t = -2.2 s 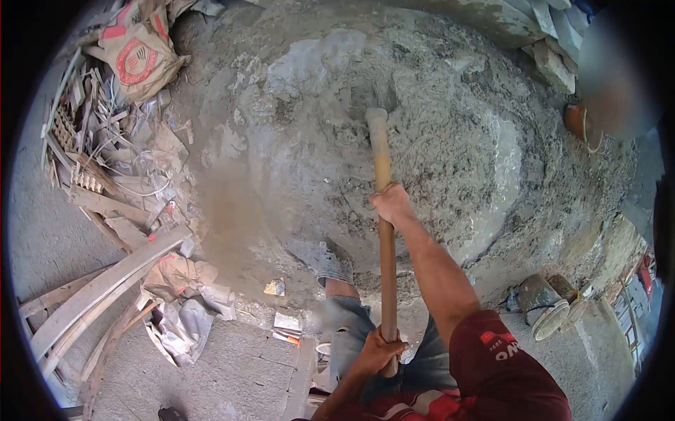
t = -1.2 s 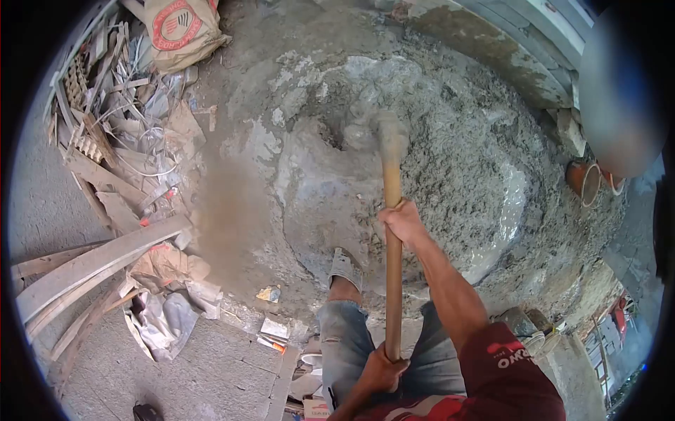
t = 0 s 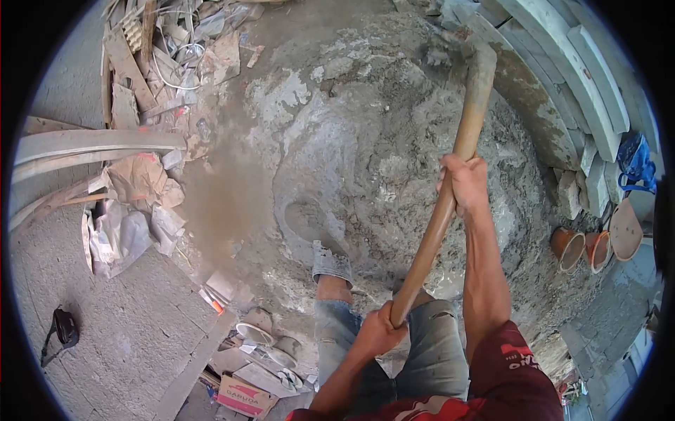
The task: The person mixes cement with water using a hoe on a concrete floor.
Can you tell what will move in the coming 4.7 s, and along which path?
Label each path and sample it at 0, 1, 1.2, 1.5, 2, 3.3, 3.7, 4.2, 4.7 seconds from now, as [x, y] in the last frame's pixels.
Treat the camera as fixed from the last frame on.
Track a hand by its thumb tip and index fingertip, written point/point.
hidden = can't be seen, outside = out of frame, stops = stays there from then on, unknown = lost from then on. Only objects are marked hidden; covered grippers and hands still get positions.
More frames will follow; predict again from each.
hoe with long wooden handle: [451, 184] [399, 154] [349, 168] [372, 257] [361, 158] [382, 256] [468, 224] [399, 277] [485, 237]
left hand: [405, 324]/[396, 311] [356, 289]/[350, 277] [359, 283]/[352, 275] [384, 366]/[377, 359] [353, 283]/[346, 273] [398, 360]/[391, 354] [410, 344]/[404, 336] [395, 379]/[389, 372] [408, 304]/[403, 288]
right hand: [440, 156]/[443, 161] [388, 118]/[395, 122] [341, 134]/[348, 138] [360, 223]/[364, 229] [352, 108]/[358, 115] [371, 220]/[375, 220] [469, 191]/[469, 197] [393, 243]/[396, 244] [498, 211]/[497, 215]

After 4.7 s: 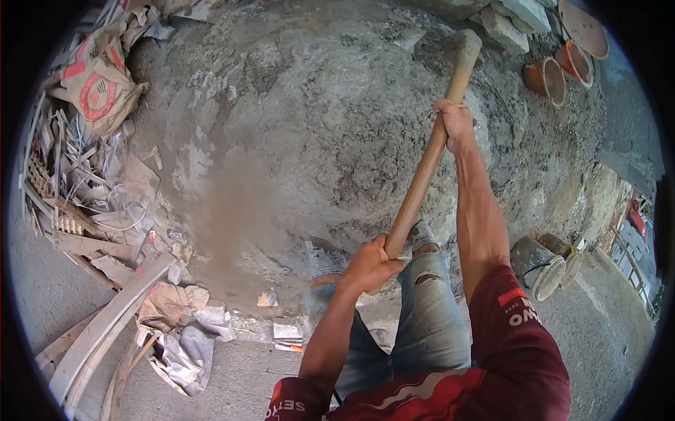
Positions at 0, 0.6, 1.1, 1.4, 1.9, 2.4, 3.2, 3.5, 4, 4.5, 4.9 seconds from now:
hoe with long wooden handle: [435, 151] [359, 292] [485, 329] [481, 319] [449, 345] [480, 300] [387, 348] [396, 204] [385, 257] [424, 169] [360, 246]
left hand: [401, 272]/[389, 259] [266, 385]/[256, 367] [249, 420]/[215, 378] [398, 419]/[407, 356] [567, 351]/[581, 293] [621, 137]/[598, 136] [412, 254]/[412, 245] [416, 151]/[421, 138] [400, 154]/[412, 135] [447, 80]/[450, 67] [374, 139]/[386, 127]
right hand: [431, 110]/[434, 115] [379, 243]/[381, 244] [544, 243]/[536, 247] [494, 279]/[489, 282] [417, 326]/[413, 324] [424, 311]/[415, 311] [385, 362]/[382, 362] [386, 218]/[384, 217] [400, 273]/[395, 272] [423, 178]/[421, 177] [376, 263]/[370, 262]

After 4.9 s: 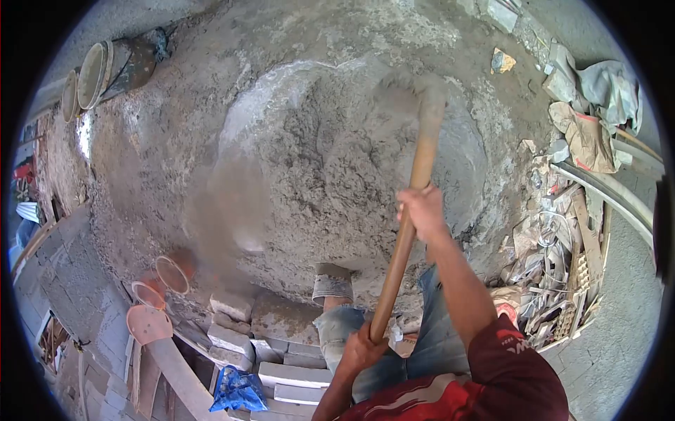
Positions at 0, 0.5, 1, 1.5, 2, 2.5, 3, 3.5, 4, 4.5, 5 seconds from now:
hoe with long wooden handle: [409, 221] [372, 242] [445, 159] [374, 246] [449, 160] [378, 278] [412, 196] [382, 232] [360, 220] [346, 161] [354, 257]
left hand: [386, 338]/[374, 329] [363, 347]/[349, 339] [401, 278]/[387, 269] [379, 364]/[361, 362] [411, 256]/[398, 248] [364, 390]/[350, 385] [379, 281]/[369, 269] [369, 363]/[356, 357] [365, 323]/[349, 317] [373, 285]/[360, 279] [371, 363]/[360, 356]
right hand: [399, 192]/[405, 194] [367, 208]/[369, 211] [445, 125]/[446, 129] [365, 222]/[369, 227] [451, 120]/[452, 126] [375, 253]/[378, 256] [420, 154]/[421, 156] [365, 219]/[371, 216] [351, 182]/[355, 182] [320, 135]/[328, 133] [339, 229]/[343, 230]

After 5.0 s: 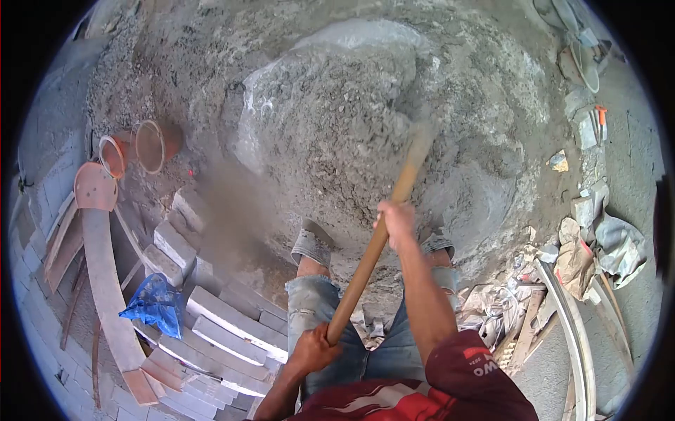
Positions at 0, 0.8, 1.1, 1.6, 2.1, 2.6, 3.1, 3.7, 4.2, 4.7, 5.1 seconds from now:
hoe with long wooden handle: [381, 237] [390, 163] [391, 254] [399, 102] [443, 221] [483, 194] [337, 281] [344, 261] [378, 187] [369, 287] [462, 196]
left hand: [341, 346]/[330, 334] [375, 277]/[365, 267] [347, 375]/[334, 358] [413, 196]/[397, 193] [406, 303]/[397, 294] [442, 275]/[433, 259] [312, 376]/[302, 364] [340, 353]/[335, 341] [341, 290]/[332, 276] [362, 381]/[355, 370] [403, 290]/[395, 276]
right hand: [381, 203]/[384, 206] [387, 122]/[392, 126] [388, 232]/[392, 234] [383, 60]/[388, 64] [445, 196]/[447, 198] [488, 153]/[488, 158] [337, 248]/[350, 243] [341, 220]/[349, 219] [384, 125]/[392, 130] [362, 255]/[368, 253] [472, 150]/[471, 156]

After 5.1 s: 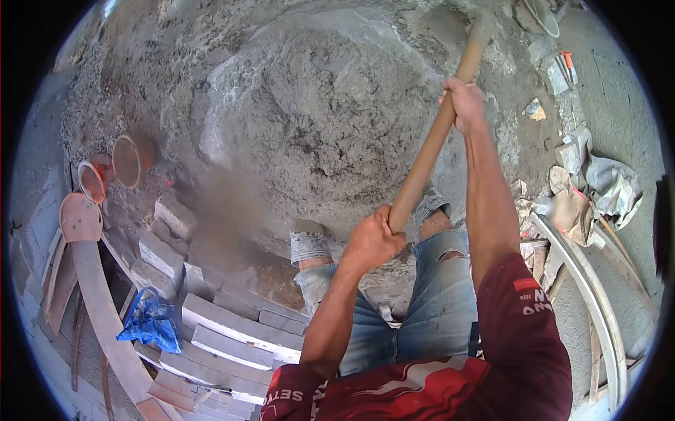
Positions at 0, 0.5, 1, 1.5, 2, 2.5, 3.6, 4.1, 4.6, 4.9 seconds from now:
hoe with long wooden handle: [440, 132] [378, 257] [436, 157] [269, 229] [314, 235] [440, 147] [217, 152] [348, 190] [236, 171] [328, 183]
left hand: [401, 244]/[388, 231] [363, 377]/[348, 361] [393, 226]/[386, 213] [283, 355]/[279, 341] [354, 328]/[346, 319] [410, 274]/[398, 257] [266, 233]/[254, 234] [386, 311]/[371, 303] [305, 237]/[293, 238] [394, 293]/[381, 284]
right hand: [440, 88]/[441, 94] [371, 227]/[378, 223] [450, 120]/[450, 126] [254, 202]/[270, 193] [300, 198]/[309, 195] [433, 105]/[438, 109] [201, 127]/[207, 126] [326, 172]/[331, 171] [215, 153]/[220, 153] [305, 168]/[311, 166]

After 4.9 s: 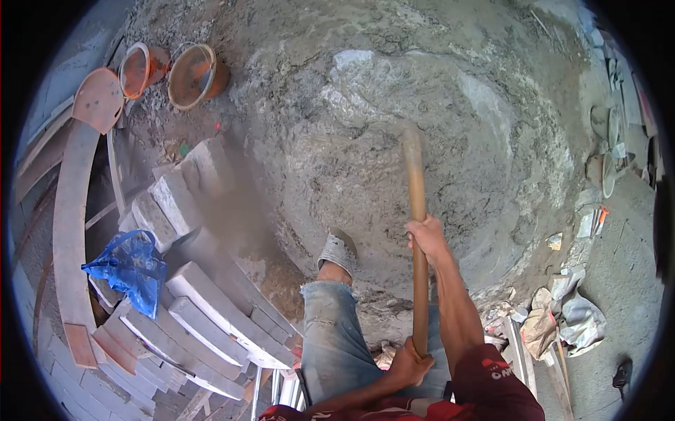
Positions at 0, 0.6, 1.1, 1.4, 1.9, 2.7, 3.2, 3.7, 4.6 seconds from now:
hoe with long wooden handle: [420, 247] [386, 155] [469, 266] [451, 158] [440, 256] [418, 197] [505, 256] [402, 280] [470, 305]
left hand: [428, 356]/[417, 344] [390, 253]/[377, 243] [434, 361]/[425, 350] [396, 253]/[387, 238] [438, 345]/[432, 336] [403, 296]/[394, 285] [439, 344]/[435, 330] [360, 386]/[352, 370] [422, 396]/[419, 382]
right hand: [407, 223]/[411, 223] [375, 113]/[378, 119] [466, 246]/[468, 247] [458, 127]/[458, 132] [436, 233]/[434, 237] [416, 170]/[415, 176] [506, 235]/[506, 238] [401, 250]/[404, 254] [471, 278]/[473, 281]

